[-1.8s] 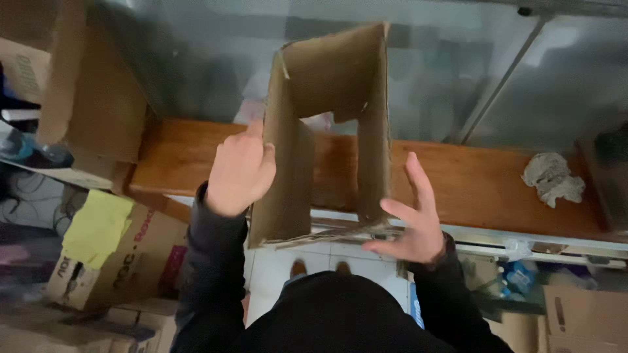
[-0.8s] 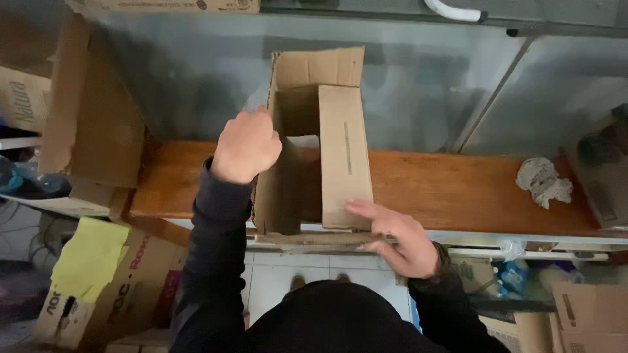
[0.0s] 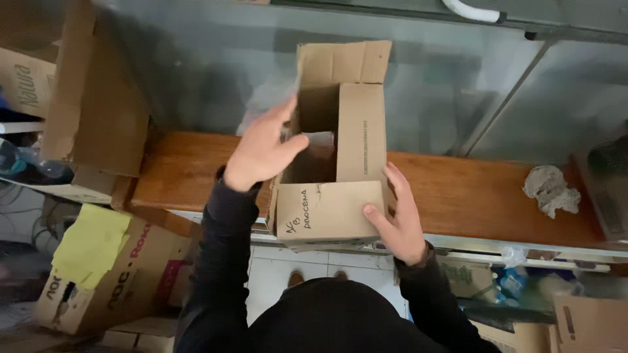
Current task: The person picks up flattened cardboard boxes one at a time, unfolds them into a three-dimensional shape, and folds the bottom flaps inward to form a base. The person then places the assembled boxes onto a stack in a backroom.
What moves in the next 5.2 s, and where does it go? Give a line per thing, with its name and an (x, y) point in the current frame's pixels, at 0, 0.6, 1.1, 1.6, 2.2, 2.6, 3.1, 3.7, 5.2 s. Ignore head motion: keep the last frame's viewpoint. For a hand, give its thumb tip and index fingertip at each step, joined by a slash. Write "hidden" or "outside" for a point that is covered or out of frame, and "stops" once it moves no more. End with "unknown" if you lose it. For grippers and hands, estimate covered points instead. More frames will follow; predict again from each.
cardboard box with green Tang logo: (332, 152) (332, 157) (343, 156) (349, 160) (352, 163) (354, 164) (354, 169) (357, 181) (348, 177)
left hand: (303, 140)/(290, 99) (317, 157)/(335, 142) (327, 153)/(314, 130) (335, 160)/(322, 134) (331, 161)/(323, 138) (333, 166)/(327, 143) (334, 132)/(330, 113) (350, 116)/(364, 98) (313, 133)/(316, 113)
right hand: (366, 203)/(385, 168) (365, 201)/(365, 185) (351, 171)/(363, 165) (336, 143)/(372, 114) (338, 153)/(377, 117) (345, 146)/(379, 121) (350, 153)/(378, 132) (367, 143)/(384, 131) (346, 152)/(379, 129)

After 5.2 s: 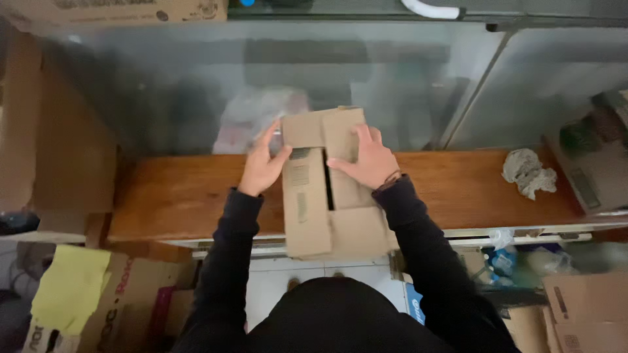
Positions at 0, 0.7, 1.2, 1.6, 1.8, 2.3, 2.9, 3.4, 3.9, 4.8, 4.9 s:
cardboard box with green Tang logo: (332, 184) (343, 187) (346, 154) (332, 173) (345, 180) (331, 164) (329, 165) stops
left hand: (290, 144)/(292, 123) (275, 168)/(275, 139) (260, 232)/(266, 182) (243, 207)/(242, 161) (282, 229)/(271, 173) (279, 214)/(274, 208) (292, 246)/(280, 192) (307, 232)/(291, 189) (302, 229)/(289, 189) (308, 244)/(313, 212) (309, 244)/(313, 214)
right hand: (326, 161)/(357, 132) (401, 165)/(387, 146) (411, 232)/(408, 187) (420, 242)/(376, 186) (428, 220)/(408, 168) (384, 182)/(380, 172) (397, 218)/(382, 213) (384, 231)/(378, 212) (362, 236)/(371, 213) (356, 250)/(363, 240) (353, 252)/(356, 237)

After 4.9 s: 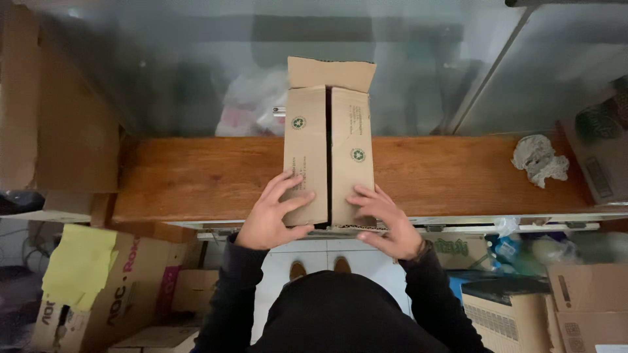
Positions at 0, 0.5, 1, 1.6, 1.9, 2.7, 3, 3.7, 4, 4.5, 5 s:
cardboard box with green Tang logo: (329, 149) (329, 149) (331, 147) (329, 150) (332, 153) (330, 153) (331, 156) (332, 164) (332, 164) (329, 164) (322, 158)
left hand: (310, 226)/(314, 195) (319, 223)/(320, 173) (331, 212)/(336, 179) (331, 207)/(328, 171) (329, 208)/(329, 188) (317, 171)/(320, 161) (321, 123)/(330, 95) (322, 118)/(327, 96) (318, 119)/(323, 104) (331, 139)/(323, 126) (285, 107)/(273, 108)
right hand: (354, 235)/(358, 220) (354, 227)/(354, 215) (354, 200)/(374, 163) (348, 206)/(359, 181) (346, 206)/(359, 179) (339, 207)/(358, 172) (338, 207)/(358, 173) (316, 137)/(345, 115) (323, 134)/(349, 116) (335, 135)/(349, 100) (330, 136)/(327, 74)

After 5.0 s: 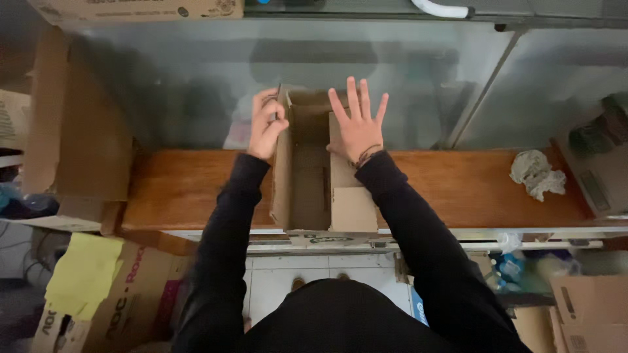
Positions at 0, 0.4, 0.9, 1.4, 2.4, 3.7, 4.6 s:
cardboard box with green Tang logo: (326, 169) (330, 172) (331, 172) (332, 171) (338, 170) (355, 189) (304, 218)
left hand: (292, 120)/(281, 121) (300, 118)/(299, 114) (337, 159)/(329, 130) (334, 153)/(329, 129) (313, 146)/(312, 125) (296, 211)/(295, 186) (280, 287)/(259, 264)
right hand: (333, 148)/(331, 90) (329, 150)/(332, 113) (336, 145)/(345, 123) (350, 228)/(360, 178) (359, 243)/(366, 200) (393, 210)/(413, 176) (351, 203)/(340, 163)

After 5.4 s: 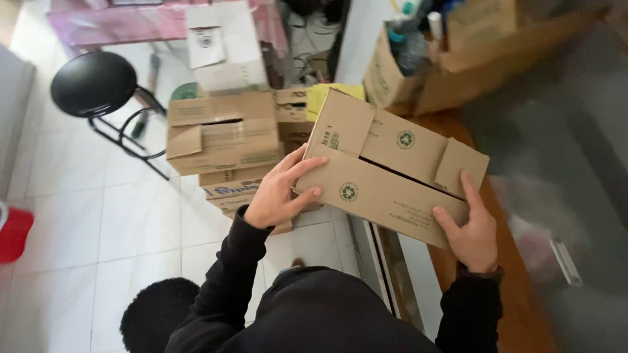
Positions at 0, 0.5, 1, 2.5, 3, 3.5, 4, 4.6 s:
cardboard box with green Tang logo: (391, 169) (338, 105) (224, 69) (216, 86) (208, 75) (213, 78) stops
left hand: (321, 191)/(325, 161) (265, 150)/(256, 115) (135, 100)/(122, 74) (149, 109)/(142, 91) (135, 90)/(123, 68) (137, 95)/(115, 69) (195, 132)/(193, 124) (332, 201)/(328, 203)
right hand: (433, 204)/(463, 171) (401, 133)/(415, 86) (287, 69)/(289, 30) (254, 73)/(265, 51) (263, 52)/(276, 39) (280, 48)/(293, 27) (315, 109)/(319, 100) (356, 196)/(346, 198)

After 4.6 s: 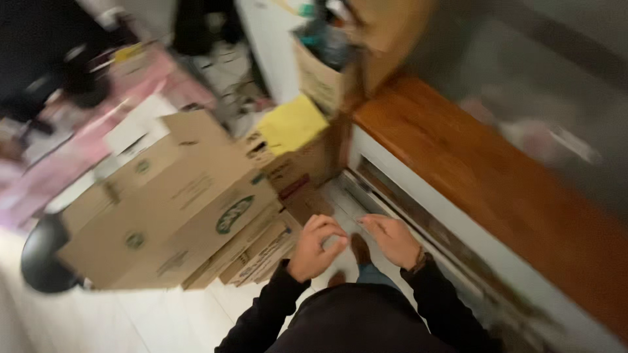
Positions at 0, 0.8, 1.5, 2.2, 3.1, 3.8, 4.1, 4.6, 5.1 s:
left hand: (349, 239)/(346, 241) outside outside outside outside outside outside outside outside
right hand: (365, 216)/(355, 220) outside outside outside outside outside outside outside/(606, 347) (589, 319)/(554, 315)

